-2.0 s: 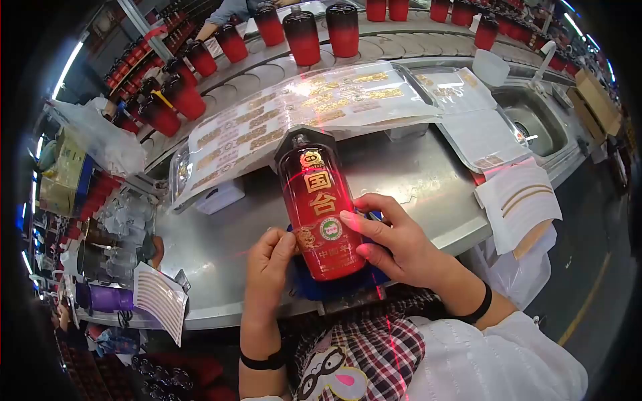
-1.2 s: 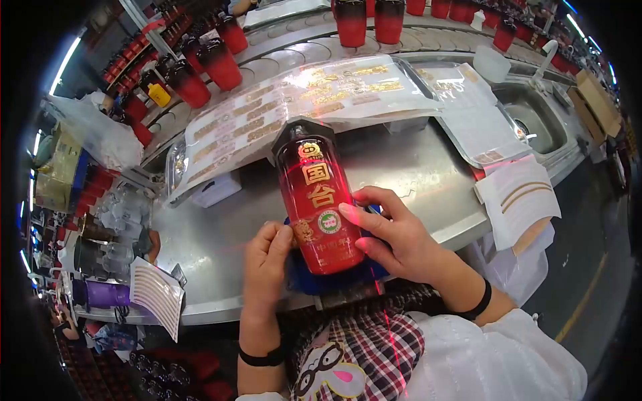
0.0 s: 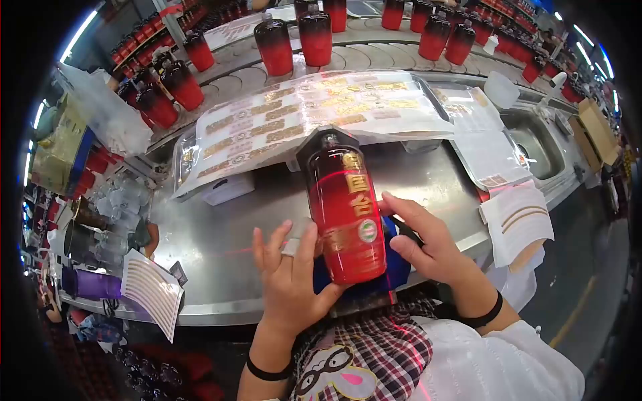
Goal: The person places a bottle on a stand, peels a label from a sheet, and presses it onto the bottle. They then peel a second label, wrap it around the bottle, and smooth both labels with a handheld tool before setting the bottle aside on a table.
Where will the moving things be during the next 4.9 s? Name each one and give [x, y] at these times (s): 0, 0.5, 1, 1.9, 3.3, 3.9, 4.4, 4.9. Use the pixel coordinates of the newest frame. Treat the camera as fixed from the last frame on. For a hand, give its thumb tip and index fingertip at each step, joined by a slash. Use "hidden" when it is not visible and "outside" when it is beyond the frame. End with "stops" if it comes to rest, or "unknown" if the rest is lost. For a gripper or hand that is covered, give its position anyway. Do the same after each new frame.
left hand: [348, 279]/[312, 224] [343, 255]/[315, 243] [319, 244]/[312, 242] [370, 273]/[320, 223] [368, 275]/[323, 225] [370, 274]/[323, 227] [367, 273]/[323, 225] [364, 271]/[323, 224]
right hand: [390, 244]/[383, 197] [382, 264]/[371, 226] stops

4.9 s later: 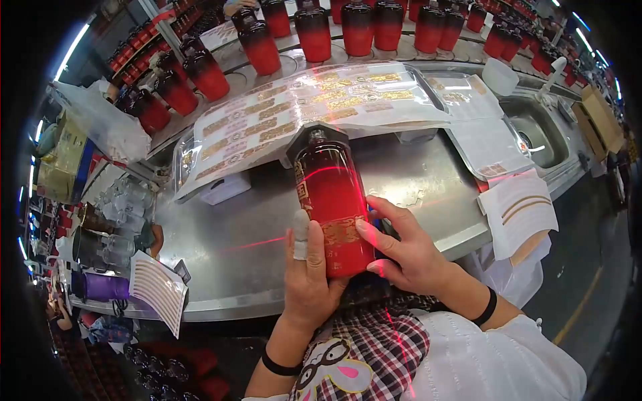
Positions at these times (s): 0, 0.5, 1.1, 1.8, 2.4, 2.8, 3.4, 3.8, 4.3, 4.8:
dark green squeegee: hidden hidden hidden hidden [384, 218] [389, 223] [387, 210] [384, 200] [379, 190] [375, 204]
left hand: [354, 265]/[309, 220] [358, 265]/[313, 219] [359, 267]/[314, 221] [358, 267]/[322, 220] [356, 266]/[317, 221] [353, 267]/[333, 229] [358, 264]/[365, 223] [356, 268]/[314, 220] [355, 269]/[315, 220] [355, 269]/[309, 218]
right hand: [367, 268]/[357, 225] [369, 268]/[361, 224] [367, 267]/[361, 222] [368, 268]/[360, 223] [376, 217]/[376, 197] [385, 213]/[386, 198] [380, 218]/[383, 196] [372, 210]/[372, 189] [369, 225]/[366, 205] [370, 227]/[369, 208]

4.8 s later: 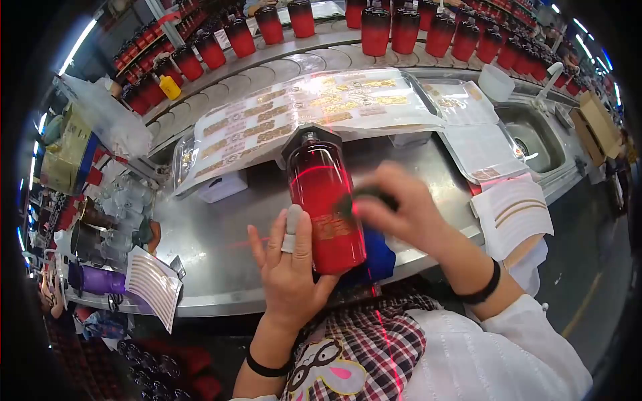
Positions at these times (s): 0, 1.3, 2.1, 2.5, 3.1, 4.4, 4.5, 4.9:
dark green squeegee: [363, 200] [371, 184] [367, 220] [366, 204] [369, 201] [362, 229] [362, 234] [360, 242]
right hand: [358, 223]/[358, 204] [356, 203]/[360, 189] [358, 208]/[359, 193] [358, 208]/[360, 193] [359, 227]/[359, 207] [360, 245]/[355, 223] [360, 249]/[356, 227] [357, 255]/[353, 234]

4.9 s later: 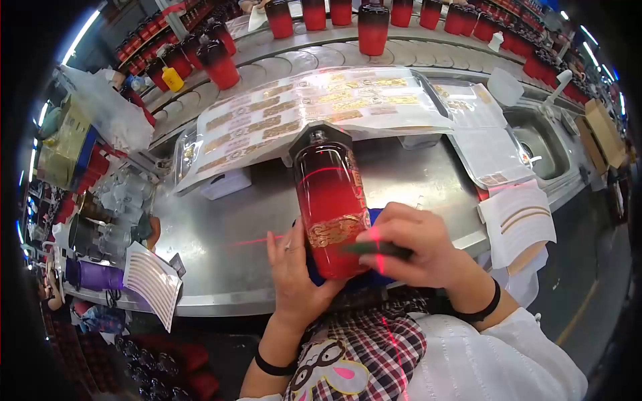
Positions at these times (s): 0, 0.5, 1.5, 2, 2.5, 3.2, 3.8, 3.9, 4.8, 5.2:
gold patterned label strip: [335, 231] [331, 232] [329, 232] [329, 232] [330, 232] [335, 232] [344, 229] [348, 228] [351, 228] [354, 226]
dark green squeegee: [372, 249] [373, 229] [373, 232] [373, 233] [373, 233] [387, 225] [397, 217] stops
left hand: [351, 270]/[305, 219] [355, 273]/[300, 218] [356, 272]/[299, 219] [355, 272]/[300, 220] [355, 272]/[299, 220] [354, 273]/[301, 226] [368, 279]/[317, 219] [366, 278]/[326, 222] [368, 275]/[354, 232] [365, 272]/[357, 231]
right hand: [369, 262]/[365, 240] [370, 234]/[371, 216] [370, 228]/[372, 216] [370, 229]/[373, 216] [370, 228]/[373, 216] [385, 215]/[382, 202] [397, 207]/[394, 198] [396, 206]/[393, 197] [398, 212]/[395, 203] [398, 215]/[398, 201]

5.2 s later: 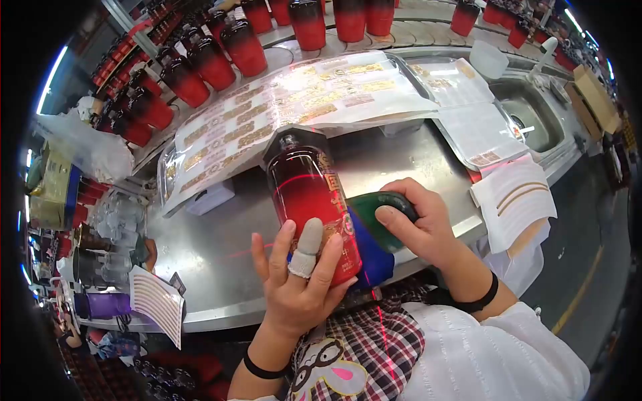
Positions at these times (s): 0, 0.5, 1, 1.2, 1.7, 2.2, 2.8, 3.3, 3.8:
gold patterned label strip: [334, 232] [325, 238] stops
dark green squeegee: [380, 219] [366, 242] [376, 231] [374, 232] hidden hidden hidden hidden hidden
left hand: [352, 276]/[336, 238] [343, 271]/[291, 230] [318, 259]/[270, 210] [324, 242]/[273, 202] [315, 231]/[275, 196] [306, 234]/[276, 198] [321, 234]/[275, 198] [319, 236]/[275, 199] [295, 242]/[271, 201]
right hand: [378, 216]/[377, 200] [369, 254]/[364, 236] [372, 245]/[369, 222] [371, 243]/[370, 218] [368, 241]/[344, 225] [358, 260]/[341, 221] [359, 264]/[339, 241] [357, 261]/[337, 234] [355, 263]/[333, 236]

